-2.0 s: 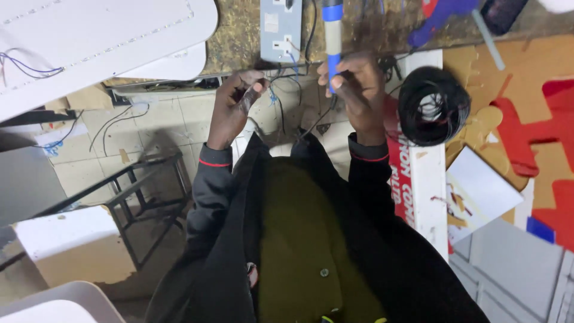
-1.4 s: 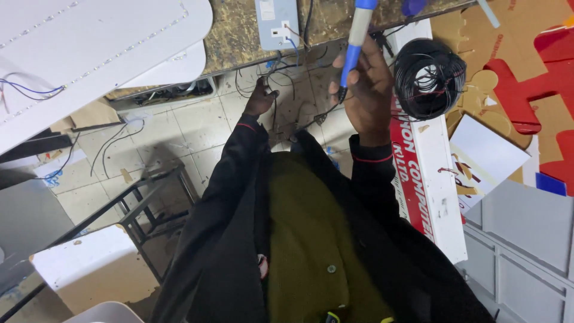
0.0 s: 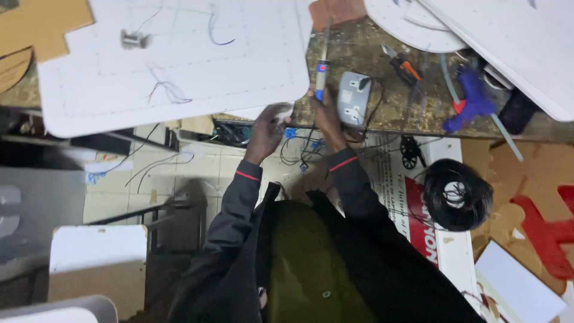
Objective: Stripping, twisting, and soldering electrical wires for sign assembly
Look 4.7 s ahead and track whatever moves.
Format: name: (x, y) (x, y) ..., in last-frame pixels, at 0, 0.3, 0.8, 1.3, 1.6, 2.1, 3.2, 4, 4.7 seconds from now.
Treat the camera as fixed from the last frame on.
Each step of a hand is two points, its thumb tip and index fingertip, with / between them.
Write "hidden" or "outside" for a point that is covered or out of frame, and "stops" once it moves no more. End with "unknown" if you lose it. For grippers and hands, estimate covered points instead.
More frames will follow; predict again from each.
blue and grey soldering iron: (322, 68) (327, 59) (325, 80) (325, 80) (330, 78) (327, 79) (339, 29) (345, 27) (345, 27)
orange and black pliers: (401, 66) (401, 66) (401, 66) (401, 66) (401, 66) (401, 66) (401, 66) (395, 61) (459, 74)
left hand: (292, 118)/(290, 106) (281, 116)/(277, 104) (289, 113)/(286, 106) (308, 111)/(308, 108) (320, 107)/(322, 106) (328, 99)/(324, 79) (344, 30)/(329, 29) (373, 60)/(368, 59) (403, 79)/(415, 65)
right hand: (308, 92)/(309, 91) (312, 80)/(314, 75) (313, 102)/(315, 95) (316, 103)/(326, 85) (331, 121)/(332, 106) (398, 120)/(391, 112) (383, 104)/(378, 99) (398, 67)/(405, 49) (475, 69)/(463, 51)

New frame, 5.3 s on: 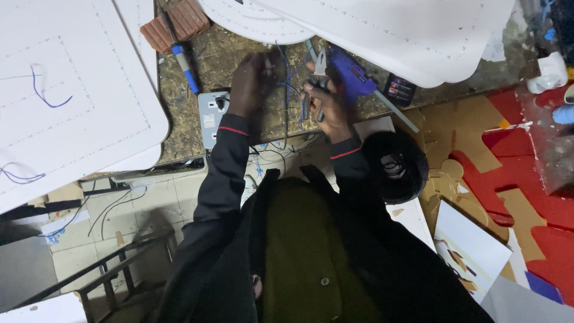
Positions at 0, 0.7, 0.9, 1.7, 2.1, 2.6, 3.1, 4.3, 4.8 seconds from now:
orange and black pliers: (317, 83) (321, 96) (321, 96) (319, 113) (319, 125) (321, 130) (302, 137) (326, 107) (316, 107)
left hand: (266, 74)/(265, 73) (208, 45)/(204, 47) (239, 57)/(234, 58) (282, 97)/(289, 96) (288, 105)/(285, 105) (261, 120)/(263, 119) (268, 133)/(269, 130) (267, 132)/(270, 129) (270, 128)/(269, 126)
right hand: (306, 85)/(307, 63) (314, 101)/(311, 82) (315, 101)/(312, 83) (311, 119)/(306, 111) (312, 133)/(307, 120) (313, 136)/(309, 123) (293, 144)/(294, 131) (317, 119)/(316, 96) (303, 117)/(309, 93)

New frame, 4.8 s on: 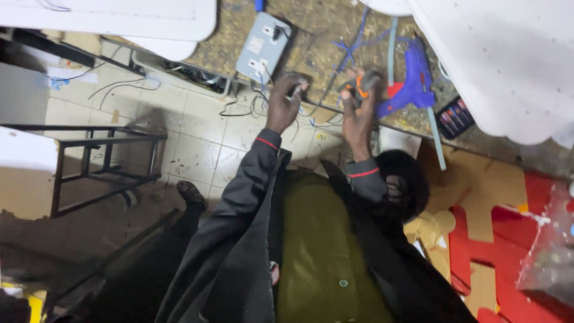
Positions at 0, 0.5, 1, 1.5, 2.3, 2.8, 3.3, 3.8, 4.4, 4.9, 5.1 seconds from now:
orange and black pliers: (361, 87) (359, 88) (362, 100) (346, 99) (336, 111) (393, 118) (389, 117) (376, 115) (369, 110) (354, 108) (346, 108)
thin brown wire: (309, 49) (309, 49) (309, 49) (309, 49) (309, 49) hidden hidden hidden (315, 54) (301, 74) (303, 79)
left hand: (307, 84)/(307, 81) (305, 85)/(305, 83) (302, 86)/(304, 84) (308, 85)/(309, 84) (318, 88)/(315, 87) (310, 82)/(311, 81) (314, 76)/(316, 74) (322, 55)/(330, 53) (291, 45)/(293, 46) (267, 66)/(269, 61) (272, 69)/(276, 64)
right hand: (344, 90)/(364, 69) (342, 89)/(357, 72) (346, 92)/(349, 86) (334, 93)/(343, 86) (335, 102)/(345, 92) (375, 111)/(376, 105) (375, 112)/(370, 102) (360, 111)/(358, 104) (354, 108)/(352, 99) (339, 104)/(341, 93) (329, 104)/(332, 92)

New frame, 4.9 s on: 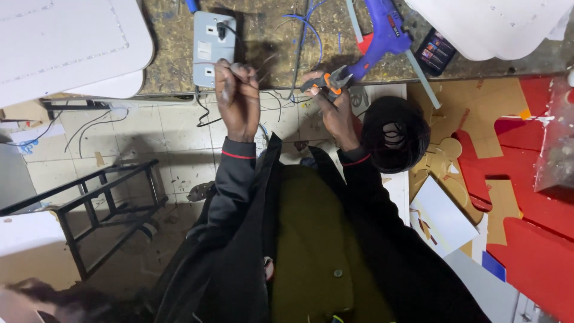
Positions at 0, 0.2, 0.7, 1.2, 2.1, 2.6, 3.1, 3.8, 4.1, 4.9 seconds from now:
orange and black pliers: (329, 83) (321, 86) (318, 84) (333, 83) (339, 82) (327, 90) (338, 92) (338, 89) (339, 84) (336, 75)
thin brown wire: (263, 65) (267, 70) (272, 57) (274, 66) (277, 79) (299, 69) (308, 71) (307, 68) (307, 60) (302, 33)
left hand: (225, 73)/(224, 65) (231, 74)/(233, 66) (253, 67)/(263, 63) (282, 33)/(291, 22) (270, 74)/(260, 66) (306, 89)/(295, 82) (318, 95)/(310, 91) (323, 96)/(314, 92) (324, 87)/(310, 72) (324, 54)/(333, 65)
right hand: (313, 85)/(310, 71) (302, 89)/(301, 74) (299, 88)/(294, 80) (314, 87)/(310, 77) (320, 95)/(313, 84) (304, 101)/(299, 84) (316, 97)/(314, 76) (323, 93)/(327, 71) (322, 93)/(324, 78) (319, 84)/(321, 76)

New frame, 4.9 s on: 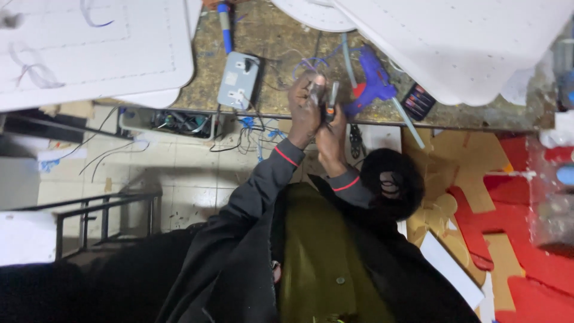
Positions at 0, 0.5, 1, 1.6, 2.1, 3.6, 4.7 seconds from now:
orange and black pliers: (331, 104) (348, 122) (354, 119) (357, 116) (355, 114) (323, 101) (284, 57)
thin brown wire: (305, 65) (298, 56) (346, 99) (335, 117) (330, 110) (239, 60) (241, 60)
left hand: (319, 75)/(326, 86) (302, 67)/(315, 66) (336, 106)/(343, 108) (331, 117)/(327, 121) (318, 91)/(313, 93) (235, 68)/(243, 77) (237, 77)/(243, 79)
right hand: (317, 111)/(319, 103) (339, 117)/(336, 109) (332, 133)/(336, 114) (341, 123)/(340, 118) (337, 121)/(337, 115) (308, 101)/(321, 95) (243, 65)/(240, 63)

